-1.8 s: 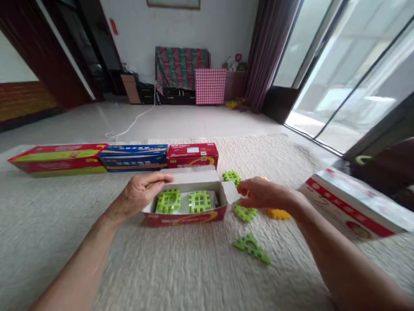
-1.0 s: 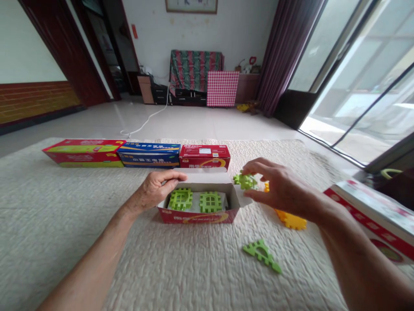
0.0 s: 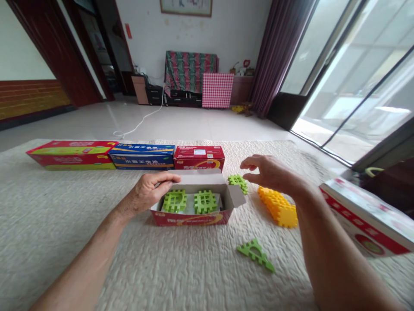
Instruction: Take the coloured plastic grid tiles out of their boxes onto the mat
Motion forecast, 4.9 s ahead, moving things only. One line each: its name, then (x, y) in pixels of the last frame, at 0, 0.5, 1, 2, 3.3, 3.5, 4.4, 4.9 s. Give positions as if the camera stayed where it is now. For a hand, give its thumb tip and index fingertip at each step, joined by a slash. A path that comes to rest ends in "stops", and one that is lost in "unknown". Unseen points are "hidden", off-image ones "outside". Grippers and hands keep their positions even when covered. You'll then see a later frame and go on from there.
green square grid tile: (237, 181) (237, 180) (239, 170) (175, 199) stops
green square grid tile: hidden hidden (238, 184) hidden (242, 170) (226, 176) (210, 192) (201, 202)
left hand: (173, 183)/(181, 181) (173, 184)/(180, 181) (173, 183)/(181, 181) (171, 174)/(176, 168) (173, 178)/(178, 173) stops
right hand: (246, 175)/(240, 170) (240, 188)/(230, 179) (241, 177)/(230, 164) (206, 179)/(198, 166) (246, 177)/(242, 166) (232, 186)/(225, 171) unknown

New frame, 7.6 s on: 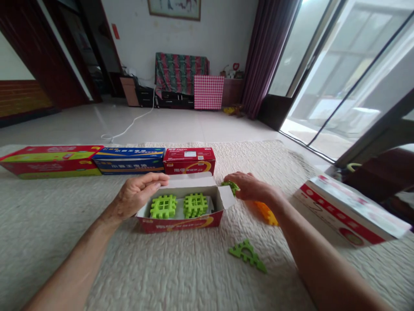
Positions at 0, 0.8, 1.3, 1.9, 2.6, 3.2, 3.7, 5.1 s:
green square grid tile: (230, 186) (196, 187) (163, 202) (163, 202) (163, 202) (163, 202) (163, 202) hidden
green square grid tile: hidden hidden (220, 188) (230, 185) (215, 176) (195, 202) stops
green solid square tile: hidden hidden hidden hidden hidden hidden (232, 185) (166, 200)
right hand: (240, 192)/(225, 186) (198, 198)/(191, 181) (170, 204)/(159, 186) (236, 194)/(225, 183) (219, 188)/(215, 171) (206, 205)/(200, 189) (237, 194)/(226, 181) (174, 192)/(169, 179)

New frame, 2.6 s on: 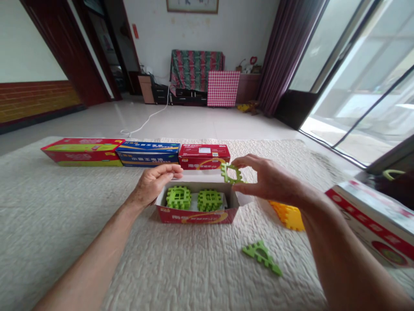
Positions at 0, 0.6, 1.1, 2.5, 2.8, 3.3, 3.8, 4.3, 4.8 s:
green triangular grid tile: (261, 255) (261, 255) (261, 255) (261, 255) (261, 255) (261, 255) (257, 253) (213, 197) (208, 201)
green square grid tile: (232, 174) (210, 198) (210, 198) (210, 198) (210, 198) (210, 198) (210, 198) hidden hidden
green solid square tile: hidden hidden (246, 184) (181, 193) stops
left hand: (177, 173)/(180, 170) (176, 174)/(181, 171) (176, 174)/(180, 171) (174, 171)/(179, 167) (170, 168)/(175, 164) (158, 171)/(161, 163) (161, 170)/(170, 163) (155, 166)/(163, 160) (145, 172)/(154, 163)
right hand: (235, 185)/(231, 168) (221, 201)/(215, 185) (251, 194)/(240, 180) (191, 186)/(186, 173) (231, 169)/(227, 162) (261, 200)/(256, 194) (260, 257)/(252, 246) (220, 196)/(212, 188) (265, 174)/(263, 170)

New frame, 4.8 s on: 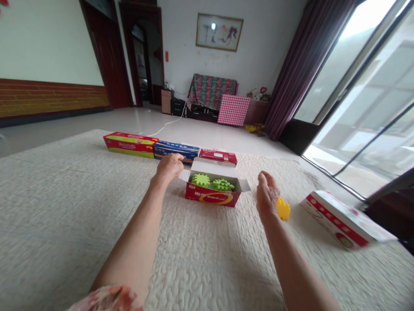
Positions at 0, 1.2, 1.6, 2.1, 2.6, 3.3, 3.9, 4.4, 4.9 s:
left hand: (178, 162)/(183, 158) (192, 173)/(193, 157) (192, 168)/(195, 151) (195, 169)/(199, 165) (198, 173)/(201, 169) (195, 175)/(199, 171) (197, 179)/(199, 174) stops
right hand: (262, 174)/(261, 172) (236, 181)/(238, 175) (237, 181)/(239, 171) (237, 180)/(237, 177) (244, 178)/(236, 176) (233, 183)/(230, 177) (233, 185)/(232, 179) (232, 184)/(231, 181) (233, 182)/(230, 184)

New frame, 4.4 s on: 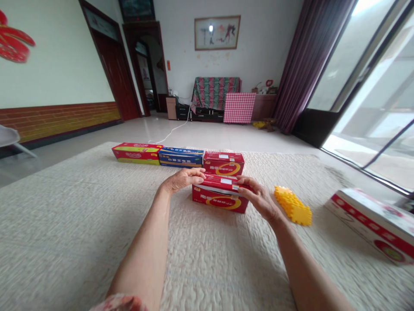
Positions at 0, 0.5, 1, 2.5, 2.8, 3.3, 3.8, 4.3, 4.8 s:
red cardboard box with yellow swoosh: (220, 194) (220, 194) (219, 194) (224, 195) (224, 196) (221, 193) (222, 192) (271, 165) (268, 165)
left hand: (203, 182)/(204, 180) (203, 181)/(204, 180) (204, 180)/(205, 179) (200, 188)/(207, 179) (200, 189)/(207, 181) (199, 181)/(204, 176) (206, 177)/(207, 172) (230, 185)/(233, 183) (232, 187)/(237, 186)
right hand: (239, 188)/(238, 184) (240, 185)/(238, 187) (240, 184)/(235, 182) (231, 188)/(235, 183) (231, 189)/(235, 183) (233, 203)/(235, 185) (233, 196)/(227, 184) (281, 168)/(272, 156) (274, 167)/(268, 156)

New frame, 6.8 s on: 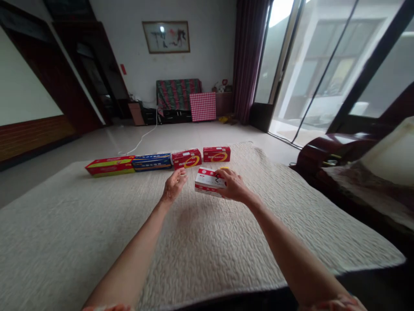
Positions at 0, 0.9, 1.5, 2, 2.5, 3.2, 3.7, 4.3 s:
white cardboard box with red stripe: (211, 182) (196, 196) (196, 196) (197, 198) (197, 196) stops
left hand: (186, 176)/(184, 169) (184, 197)/(184, 186) (184, 198)/(186, 185) (185, 197)/(183, 180) (186, 195)/(179, 178) (176, 190)/(176, 174) (186, 191)/(193, 190) (185, 191)/(188, 191)
right hand: (218, 189)/(214, 175) (206, 194)/(199, 187) (204, 195)/(199, 189) (204, 186)/(203, 189) (206, 170)/(213, 165) (204, 185)/(206, 174) (207, 189)/(205, 176) (219, 186)/(216, 182)

